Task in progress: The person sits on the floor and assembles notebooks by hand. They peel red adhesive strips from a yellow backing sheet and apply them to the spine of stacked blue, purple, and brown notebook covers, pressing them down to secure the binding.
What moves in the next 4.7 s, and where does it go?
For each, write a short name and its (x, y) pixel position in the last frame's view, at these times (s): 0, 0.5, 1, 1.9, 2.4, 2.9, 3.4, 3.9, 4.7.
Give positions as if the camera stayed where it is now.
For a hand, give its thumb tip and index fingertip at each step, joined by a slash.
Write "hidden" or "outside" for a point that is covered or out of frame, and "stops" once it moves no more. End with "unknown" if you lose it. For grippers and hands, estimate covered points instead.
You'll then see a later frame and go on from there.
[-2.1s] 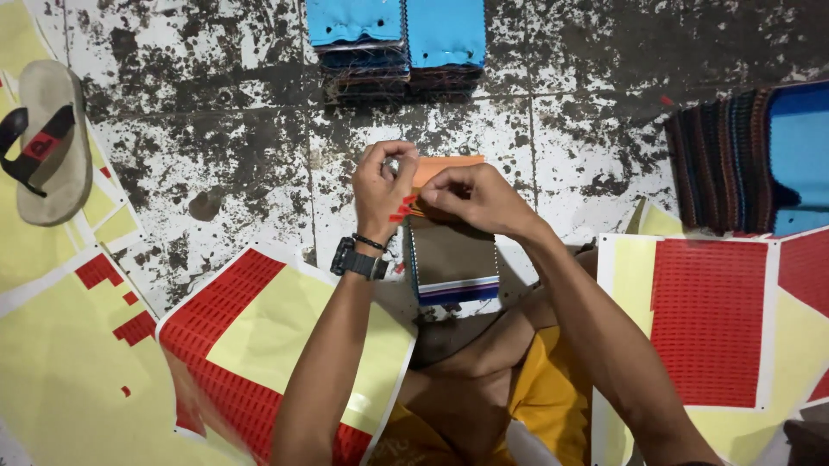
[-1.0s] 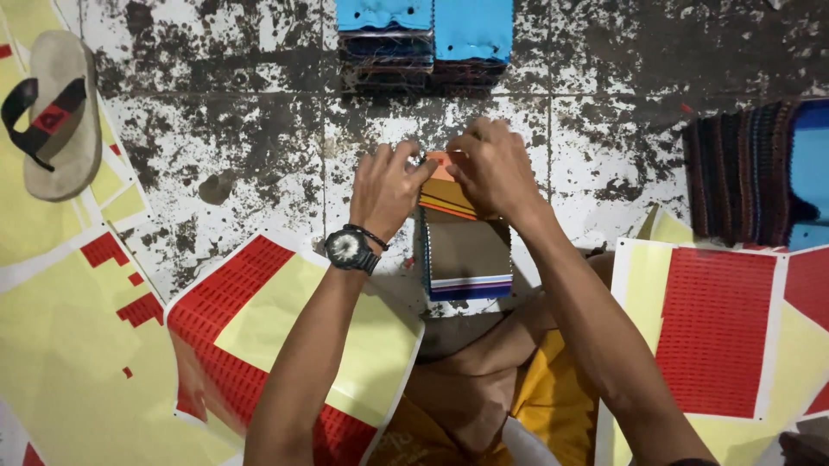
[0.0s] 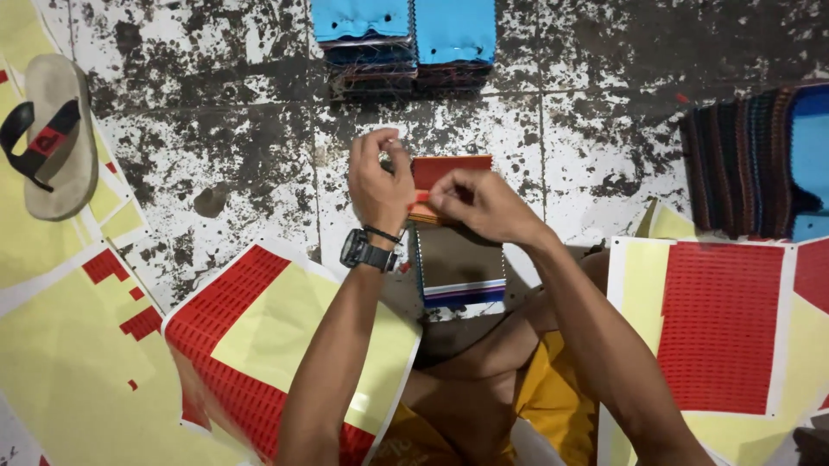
small red sticker: (422, 197) (423, 162) hidden hidden hidden hidden hidden hidden hidden
small red sticker: hidden hidden hidden (427, 190) (426, 161) hidden hidden hidden hidden
left hand: (393, 143)/(398, 136) (404, 172)/(423, 169) (385, 171)/(403, 162) (374, 139)/(377, 124) (407, 169)/(416, 175) (401, 175)/(418, 165) (407, 149)/(415, 181) (408, 144)/(416, 174) (435, 193)/(428, 172)
right hand: (436, 208)/(431, 203) (431, 174)/(434, 175) (445, 166)/(446, 170) (444, 197)/(438, 195) (441, 174)/(436, 174) (445, 167)/(448, 166) (445, 225)/(442, 199) (458, 191)/(458, 179) (433, 322)/(455, 266)

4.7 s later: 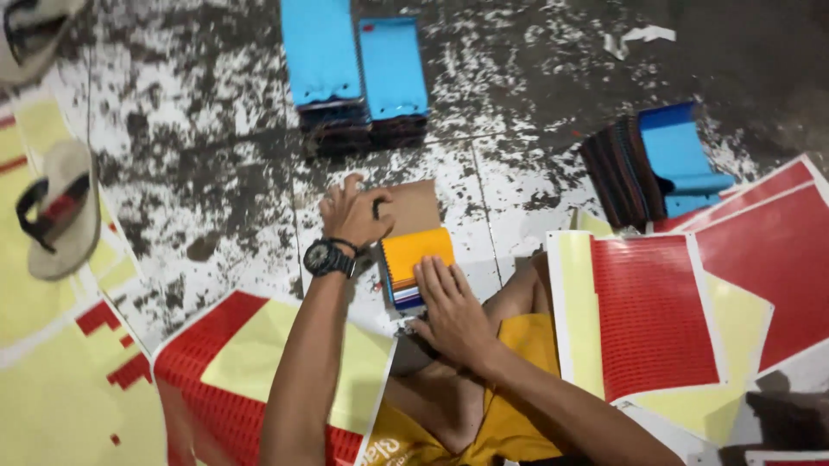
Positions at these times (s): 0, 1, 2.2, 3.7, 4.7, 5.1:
small red sticker: hidden hidden (574, 273) (562, 247) (542, 234) (535, 235)
left hand: (394, 216)/(387, 201) (589, 307)/(593, 297) (566, 305)/(570, 273) (565, 294)/(555, 250) (556, 264)/(536, 234) (542, 259)/(527, 237)
right hand: (404, 323)/(415, 268) (563, 309)/(578, 300) (565, 303)/(581, 300) (567, 293)/(579, 287) (574, 290)/(580, 289) (566, 284)/(581, 282)

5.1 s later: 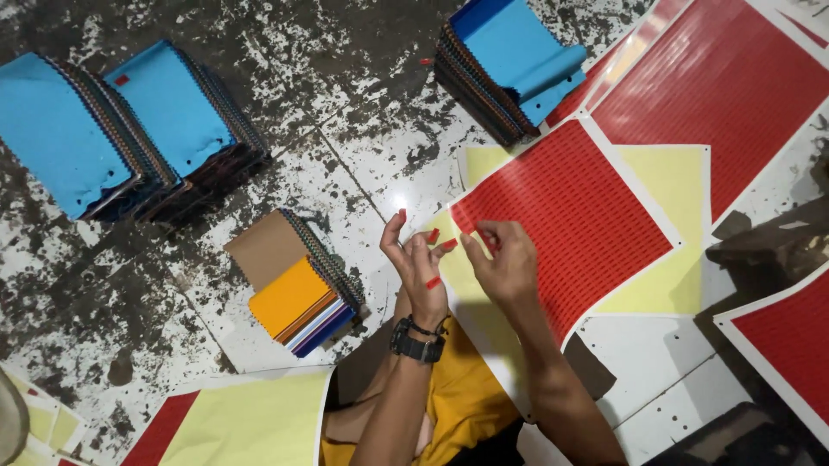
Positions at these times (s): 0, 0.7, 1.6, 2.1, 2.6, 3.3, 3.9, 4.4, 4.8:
small red sticker: (433, 236) (432, 236) (262, 330) (234, 249) (247, 247) (255, 241) hidden hidden hidden
small red sticker: (402, 214) (405, 216) (223, 305) hidden hidden hidden (236, 254) (251, 240) (257, 240)
small red sticker: (433, 282) (429, 279) (255, 368) hidden hidden hidden (256, 288) (244, 290) (233, 291)
small red sticker: hidden hidden (259, 391) hidden hidden hidden (254, 305) (243, 307) (234, 308)
left hand: (416, 237)/(398, 217) (412, 239)/(402, 219) (220, 323)/(265, 326) (237, 276)/(236, 262) (239, 265)/(244, 259) (235, 264)/(239, 249) (238, 270)/(227, 241) (230, 262)/(243, 247) (236, 263)/(247, 252)
right hand: (466, 240)/(481, 229) (468, 243)/(476, 236) (271, 326)/(269, 322) (243, 249)/(249, 247) (257, 246)/(261, 245) (277, 228)/(269, 225) (243, 258)/(245, 254) (266, 243)/(271, 243) (279, 232)/(265, 222)

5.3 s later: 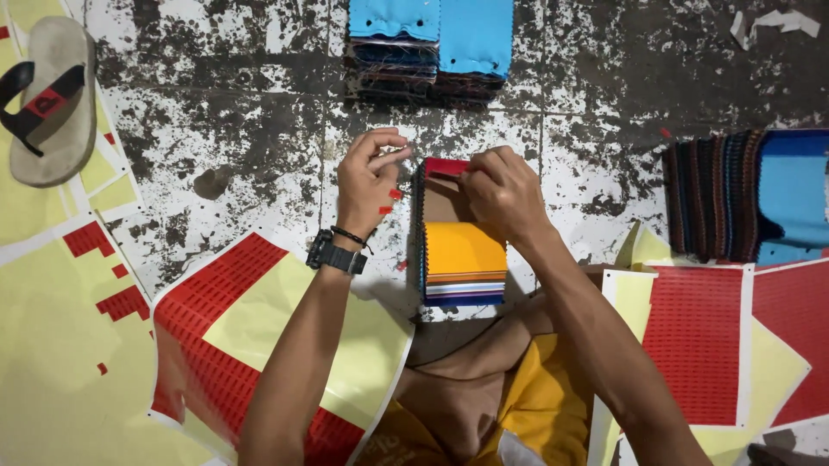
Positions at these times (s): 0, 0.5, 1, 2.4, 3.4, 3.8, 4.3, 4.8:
small red sticker: (395, 194) (410, 200) hidden hidden (411, 190) (426, 189) (433, 166) (437, 167)
small red sticker: (385, 210) (396, 214) hidden hidden (402, 208) (418, 206) hidden hidden
left hand: (386, 171)/(404, 142) (412, 177)/(433, 150) (408, 176)/(426, 173) (400, 172)/(421, 165) (420, 152)/(429, 135) (431, 146)/(439, 141) (402, 163)/(413, 162) (417, 170)/(434, 172)
right hand: (463, 174)/(469, 182) (441, 185)/(438, 184) (445, 169)/(443, 172) (449, 176)/(443, 175) (441, 200)/(437, 192) (438, 198)/(434, 198) (446, 172)/(441, 174) (453, 176)/(453, 152)

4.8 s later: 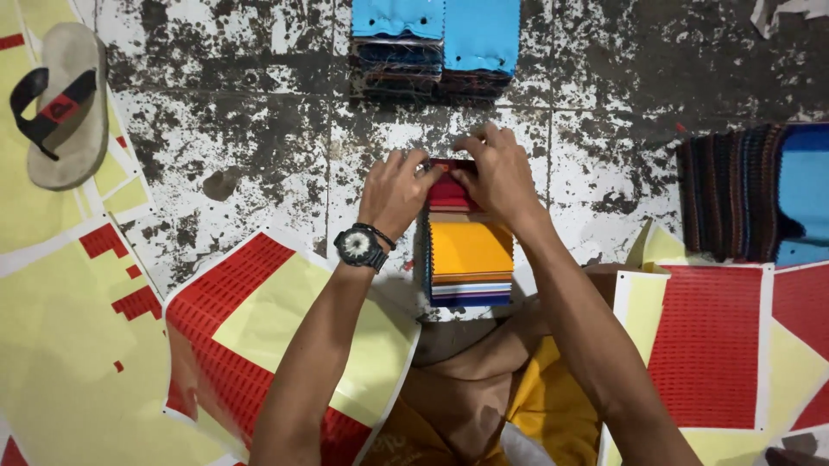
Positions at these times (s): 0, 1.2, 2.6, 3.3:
small red sticker: hidden (416, 198) (431, 191) (440, 165)
left hand: (422, 169)/(439, 170) (422, 146)/(433, 138) (431, 132)/(439, 123) (415, 167)/(428, 169)
right hand: (459, 174)/(458, 150) (467, 177)/(463, 174) (442, 194)/(440, 196) (458, 173)/(452, 174)

